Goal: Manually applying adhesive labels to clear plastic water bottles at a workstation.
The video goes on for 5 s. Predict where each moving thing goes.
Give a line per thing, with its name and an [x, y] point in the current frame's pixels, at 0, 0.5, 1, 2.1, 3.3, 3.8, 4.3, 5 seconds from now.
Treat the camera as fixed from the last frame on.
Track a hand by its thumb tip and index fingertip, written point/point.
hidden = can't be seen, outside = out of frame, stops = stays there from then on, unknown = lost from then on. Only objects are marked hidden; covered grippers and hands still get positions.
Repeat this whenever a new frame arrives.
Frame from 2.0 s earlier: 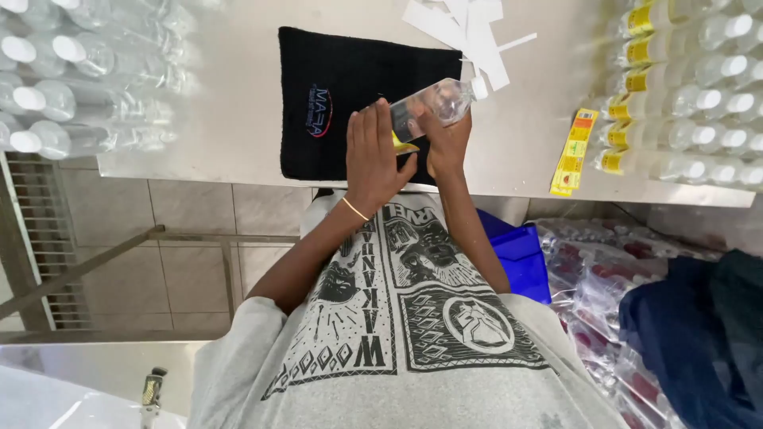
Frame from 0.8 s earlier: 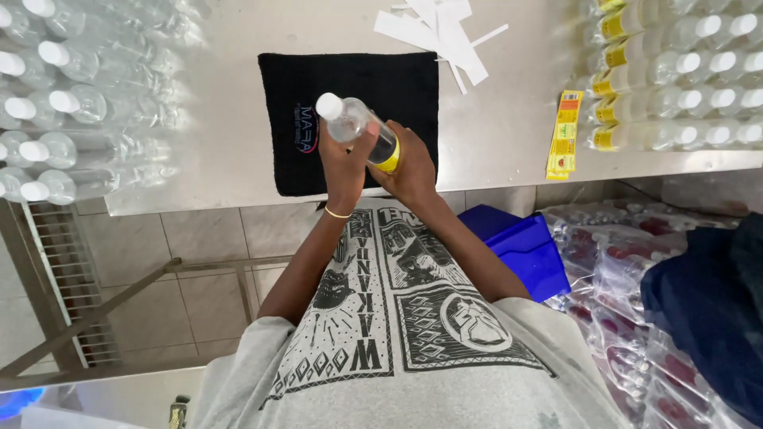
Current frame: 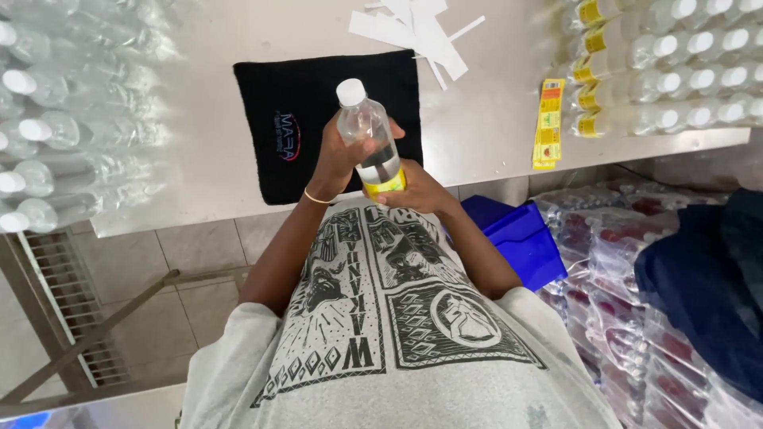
clear plastic water bottle: [371, 143] [455, 151] outside outside outside outside outside hidden
left hand: [374, 144]/[382, 113] [478, 165]/[465, 125] [406, 128]/[392, 101] [356, 121]/[341, 107] [345, 126]/[334, 115] [350, 128]/[338, 115] [340, 139]/[327, 128] [336, 153]/[327, 140]
right hand: [373, 202]/[365, 178] [435, 157]/[464, 145] outside outside outside outside outside [525, 145]/[539, 141]

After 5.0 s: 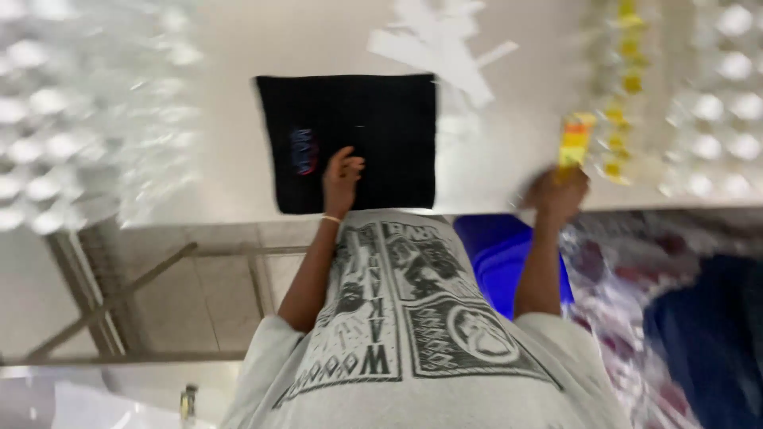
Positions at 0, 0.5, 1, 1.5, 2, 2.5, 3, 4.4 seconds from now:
clear plastic water bottle: hidden hidden hidden [355, 99] [362, 106] [350, 112] [356, 96] [302, 128]
yellow adhesive label: [573, 145] [590, 130] [531, 140] [458, 152] [421, 160] [238, 175] [274, 178] [255, 183]
left hand: [356, 162]/[349, 147] [157, 75]/[116, 65] [158, 5]/outside [362, 80]/[341, 71] [371, 107]/[356, 70] [244, 183]/[254, 192] [273, 185]/[283, 189] [254, 191]/[263, 193]
right hand: [555, 171]/[571, 168] [575, 157]/[573, 156] [538, 174]/[538, 178] [458, 178]/[459, 175] [425, 178]/[423, 175] [353, 104]/[375, 64] [374, 80]/[379, 55] [282, 190]/[263, 154]

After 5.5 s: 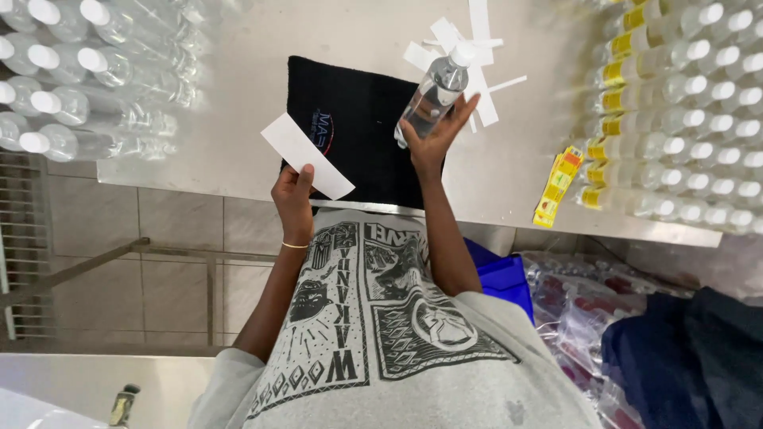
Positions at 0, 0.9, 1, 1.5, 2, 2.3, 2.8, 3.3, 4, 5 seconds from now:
clear plastic water bottle: [433, 98] [380, 129] stops
yellow adhesive label: [308, 156] [314, 149] [314, 149] [336, 144] [371, 153] [387, 150] [394, 133] [362, 120] [345, 133] [356, 140]
white label backing strip: hidden hidden hidden hidden hidden hidden hidden hidden [393, 175] [469, 100]
left hand: [308, 166]/[311, 172] [313, 157]/[315, 164] [313, 157]/[315, 165] [339, 150]/[342, 161] [376, 158]/[379, 172] [390, 156]/[393, 168] [386, 176]/[387, 171] [385, 170]/[384, 167] [386, 182]/[385, 181] [347, 168]/[351, 163]
right hand: [394, 121]/[481, 99] [410, 149]/[443, 128] [411, 154]/[441, 128] [448, 156]/[451, 151] [456, 226]/[470, 235] [450, 202]/[466, 185] [411, 165]/[422, 163] [386, 178]/[397, 155] [407, 172]/[402, 173] [464, 116]/[477, 108]

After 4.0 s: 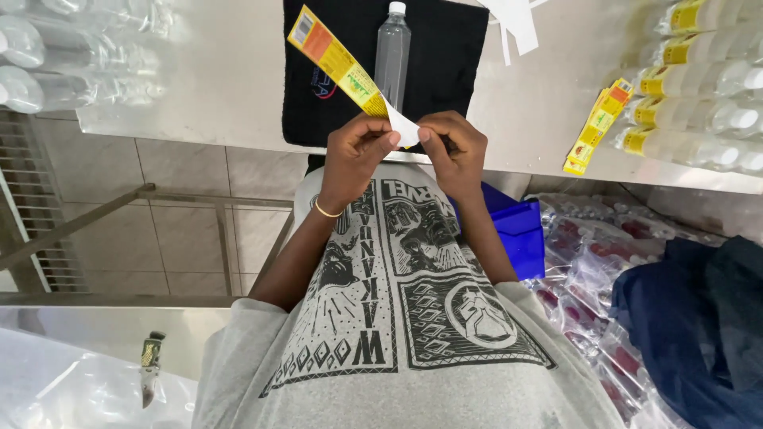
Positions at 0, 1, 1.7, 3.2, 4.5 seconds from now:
yellow adhesive label: [348, 74] [361, 82] [444, 109] [497, 174] [378, 100]
white label backing strip: [405, 129] [499, 28] hidden hidden hidden
left hand: [396, 136]/[395, 135] [350, 117]/[355, 111] [420, 137]/[423, 109] [484, 10]/outside [359, 102]/[353, 103]
right hand: [422, 125]/[416, 126] [491, 50]/[507, 39] [430, 130]/[423, 130] [490, 186]/[479, 189] [410, 103]/[410, 110]

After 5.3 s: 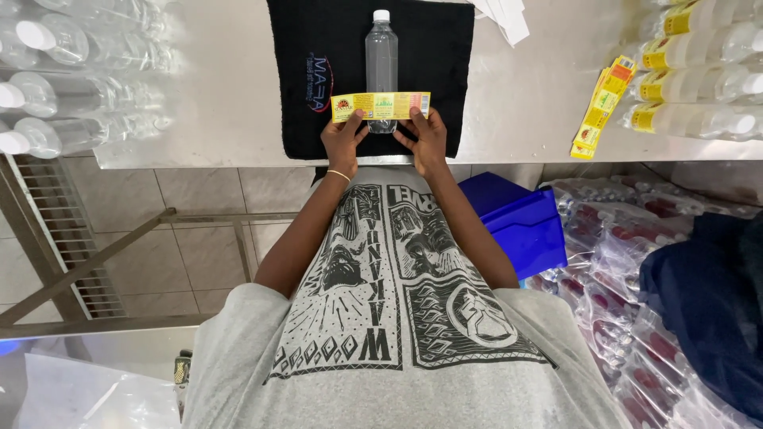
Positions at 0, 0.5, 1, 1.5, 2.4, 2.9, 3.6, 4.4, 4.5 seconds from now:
clear plastic water bottle: [381, 74] [381, 74] [381, 74] [381, 74] [383, 73] [379, 78] [382, 150] [342, 108] [341, 104]
yellow adhesive label: [381, 106] [382, 106] [382, 107] [379, 107] [374, 103] [352, 99] [367, 189] [384, 111] [391, 101]
left hand: [362, 108]/[358, 110] [363, 108]/[358, 110] [365, 107]/[359, 109] [366, 106]/[360, 109] [359, 106]/[359, 103] [392, 140]/[364, 99] [333, 111]/[394, 111] [322, 72]/[311, 76] [328, 72]/[315, 75]
right hand: [412, 106]/[413, 110] [413, 106]/[413, 109] [413, 107]/[413, 110] [406, 102]/[400, 106] [380, 56]/[411, 35] [372, 65]/[387, 60] [371, 170]/[385, 108] [385, 148]/[394, 122] [369, 156]/[383, 118]

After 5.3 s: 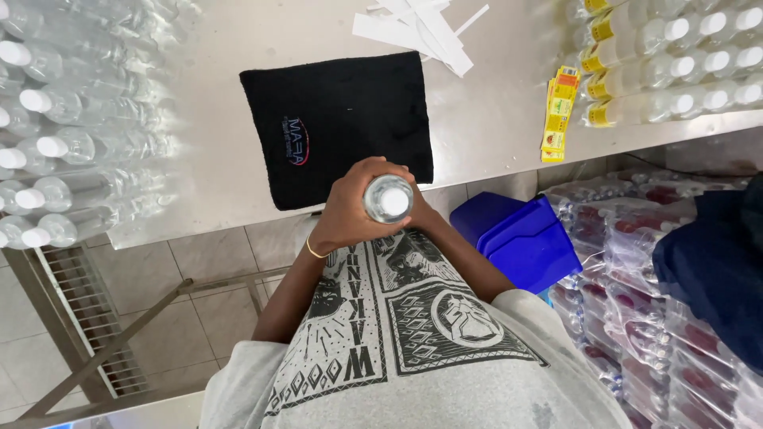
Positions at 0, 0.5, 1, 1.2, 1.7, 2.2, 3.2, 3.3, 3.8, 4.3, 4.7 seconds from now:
clear plastic water bottle: [389, 199] [333, 183] [326, 177] [375, 183] [508, 82] outside hidden hidden hidden hidden hidden
clear plastic water bottle: hidden hidden hidden hidden hidden hidden hidden outside [387, 63] [395, 68] [400, 115]
yellow adhesive label: [368, 175] [382, 199] [371, 189] [422, 140] [483, 82] hidden hidden hidden hidden hidden hidden
left hand: [415, 218]/[406, 172] [275, 204]/[316, 145] [285, 193]/[329, 155] [388, 202]/[400, 160] [419, 160]/[417, 114] [379, 130]/[370, 108] unknown
right hand: [366, 212]/[365, 149] [372, 230]/[372, 170] [346, 217]/[366, 153] [366, 205]/[368, 157] [474, 90]/[508, 83] outside [433, 165]/[431, 167] [447, 160]/[444, 159] [448, 167]/[445, 165] [439, 168]/[437, 162] [392, 124]/[402, 100]

